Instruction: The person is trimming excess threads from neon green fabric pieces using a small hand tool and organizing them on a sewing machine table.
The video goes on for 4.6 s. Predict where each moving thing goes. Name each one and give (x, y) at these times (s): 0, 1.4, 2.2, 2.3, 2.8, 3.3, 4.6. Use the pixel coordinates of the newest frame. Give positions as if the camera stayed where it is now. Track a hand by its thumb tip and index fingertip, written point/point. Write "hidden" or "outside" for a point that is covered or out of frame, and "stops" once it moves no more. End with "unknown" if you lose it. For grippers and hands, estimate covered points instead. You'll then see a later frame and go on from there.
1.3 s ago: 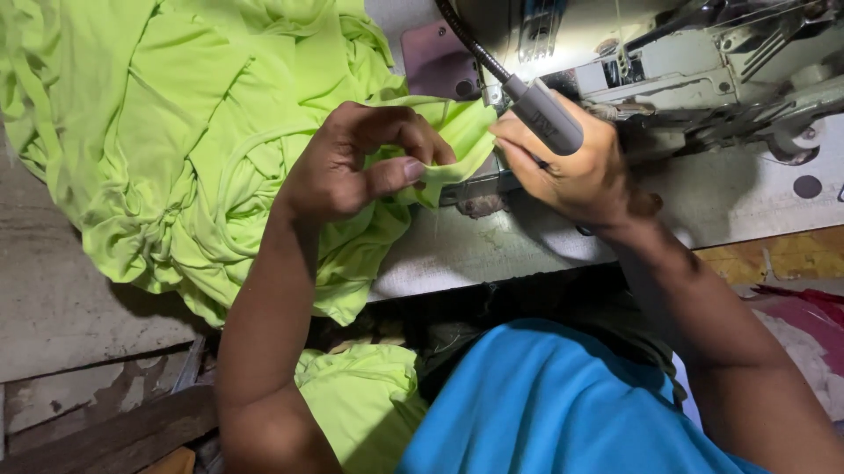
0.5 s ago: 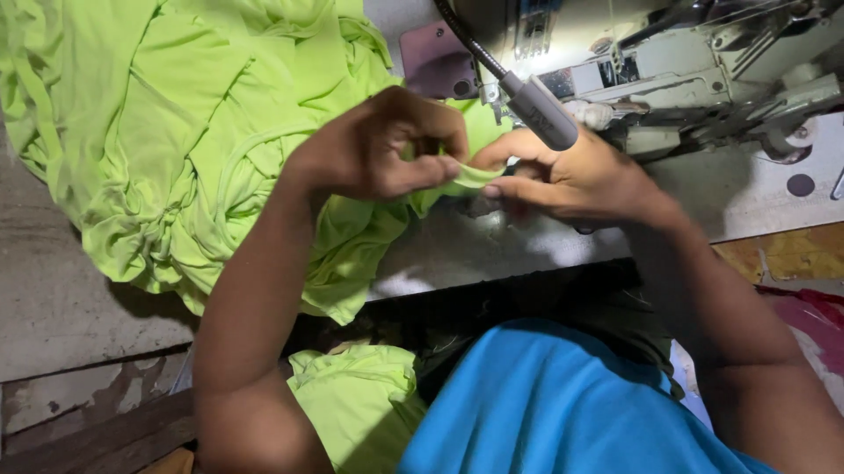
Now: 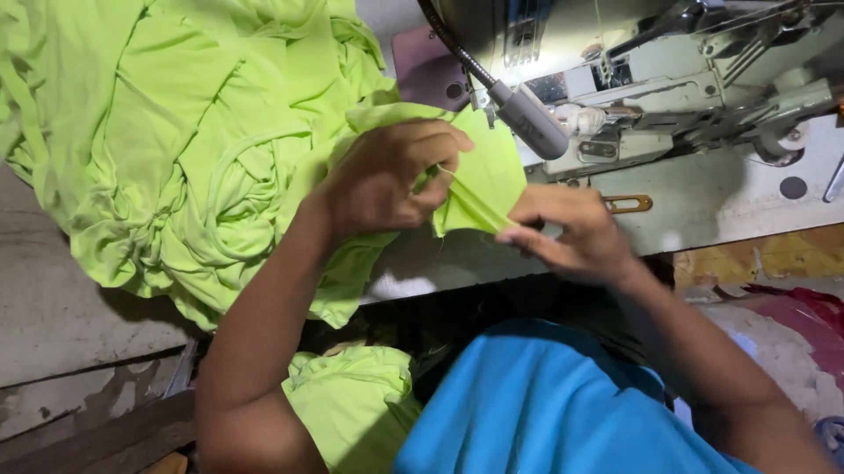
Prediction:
neon green shirt: (462, 178) (443, 169) (477, 173) (478, 166) (479, 149) (462, 163) (463, 167)
orange-handled thread snips: (620, 203) (620, 203) (620, 203) (620, 203) (620, 203) (602, 197) (530, 188)
left hand: (446, 174)/(441, 176) (438, 140)/(429, 141) (450, 185)/(445, 179) (450, 192)/(447, 186) (476, 202)/(469, 192) (493, 211)/(499, 204) (496, 215)/(500, 215)
right hand: (500, 235)/(504, 240) (514, 181)/(494, 178) (501, 224)/(498, 227) (498, 213)/(495, 214) (503, 202)/(499, 196) (600, 213)/(600, 193) (521, 192)/(519, 186)

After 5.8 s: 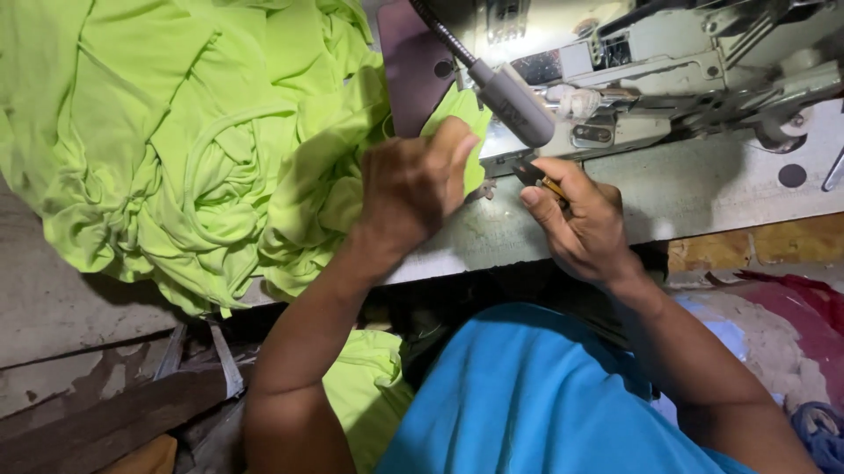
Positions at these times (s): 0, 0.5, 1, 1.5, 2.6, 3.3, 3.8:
neon green shirt: (455, 125) (452, 140) (457, 146) (449, 151) (406, 189) (467, 150) (466, 127)
orange-handled thread snips: (547, 184) (501, 157) (518, 171) (513, 176) (456, 191) (563, 211) (556, 181)
left hand: (475, 146)/(459, 154) (460, 174)/(452, 168) (453, 154)/(442, 160) (435, 161)/(433, 162) (458, 269)/(456, 254) (441, 150)/(443, 156) (432, 136)/(460, 137)
right hand: (533, 187)/(526, 168) (496, 165)/(496, 154) (505, 174)/(500, 161) (497, 176)/(494, 163) (463, 194)/(447, 176) (519, 205)/(508, 200) (510, 168)/(505, 163)

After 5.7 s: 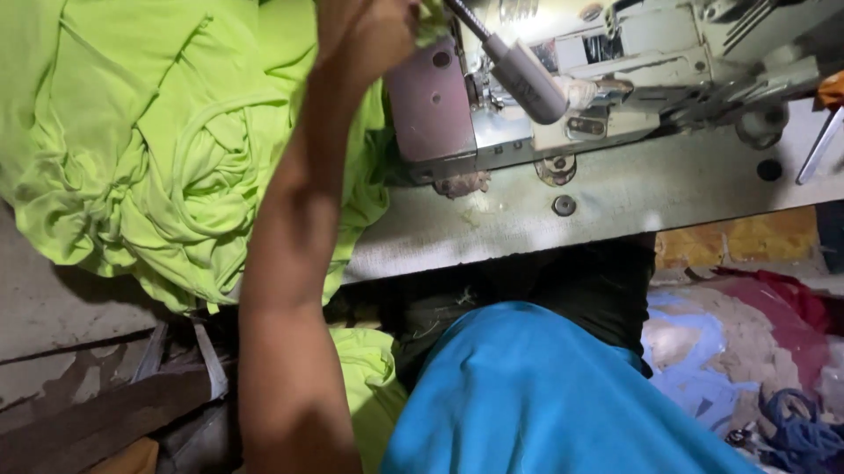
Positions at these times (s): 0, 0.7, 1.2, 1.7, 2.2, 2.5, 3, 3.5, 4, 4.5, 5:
neon green shirt: (369, 132) (408, 168) (397, 187) (255, 199) (287, 353) (260, 370) (380, 196) (380, 199) (395, 190) (409, 187) (410, 191)
orange-handled thread snips: hidden (469, 153) (476, 155) (584, 186) (627, 218) stops
left hand: (400, 38)/(413, 41) (394, 167)/(382, 178) (383, 179)/(372, 187) (58, 229)/(9, 215) outside unknown

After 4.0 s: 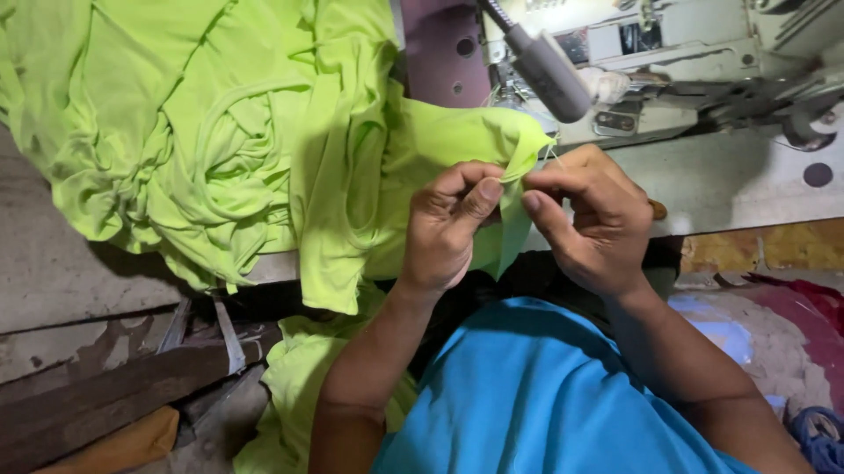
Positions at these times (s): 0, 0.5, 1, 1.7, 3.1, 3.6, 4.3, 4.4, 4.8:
neon green shirt: (409, 171) (424, 168) (425, 173) (420, 172) (451, 200) (455, 207) (447, 204) (447, 204) (457, 202)
left hand: (496, 184)/(503, 178) (535, 196)/(536, 181) (556, 190)/(534, 162) (511, 174)/(511, 178) (454, 163)/(460, 147) (459, 170)/(479, 152) (445, 203)/(471, 193) (455, 205)/(477, 192) (460, 169)/(446, 160)
right hand: (524, 190)/(530, 168) (552, 175)/(545, 179) (565, 156)/(554, 154) (563, 164)/(553, 157) (570, 164)/(553, 167) (567, 163)/(558, 178) (524, 209)/(531, 170) (521, 216)/(527, 170) (528, 194)/(528, 171)

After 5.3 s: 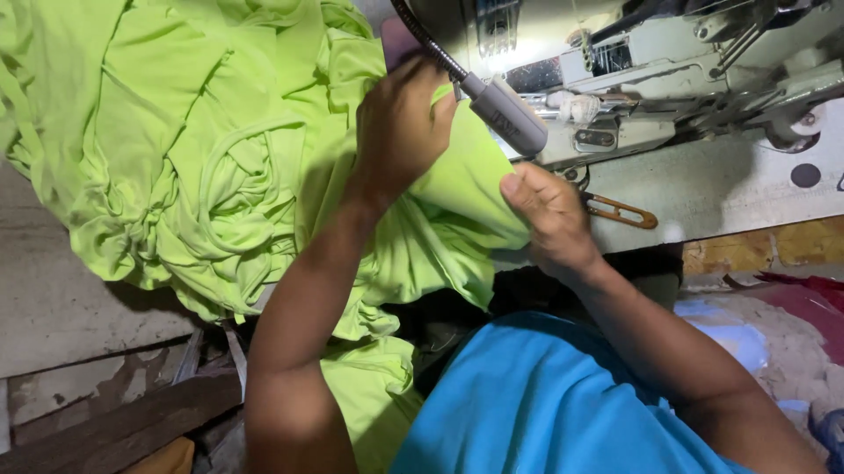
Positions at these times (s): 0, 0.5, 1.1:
left hand: (445, 95)/(439, 91) (435, 74)/(435, 70) (430, 62)/(411, 74)
right hand: (507, 182)/(507, 203) (494, 198)/(488, 210) (481, 219)/(473, 207)

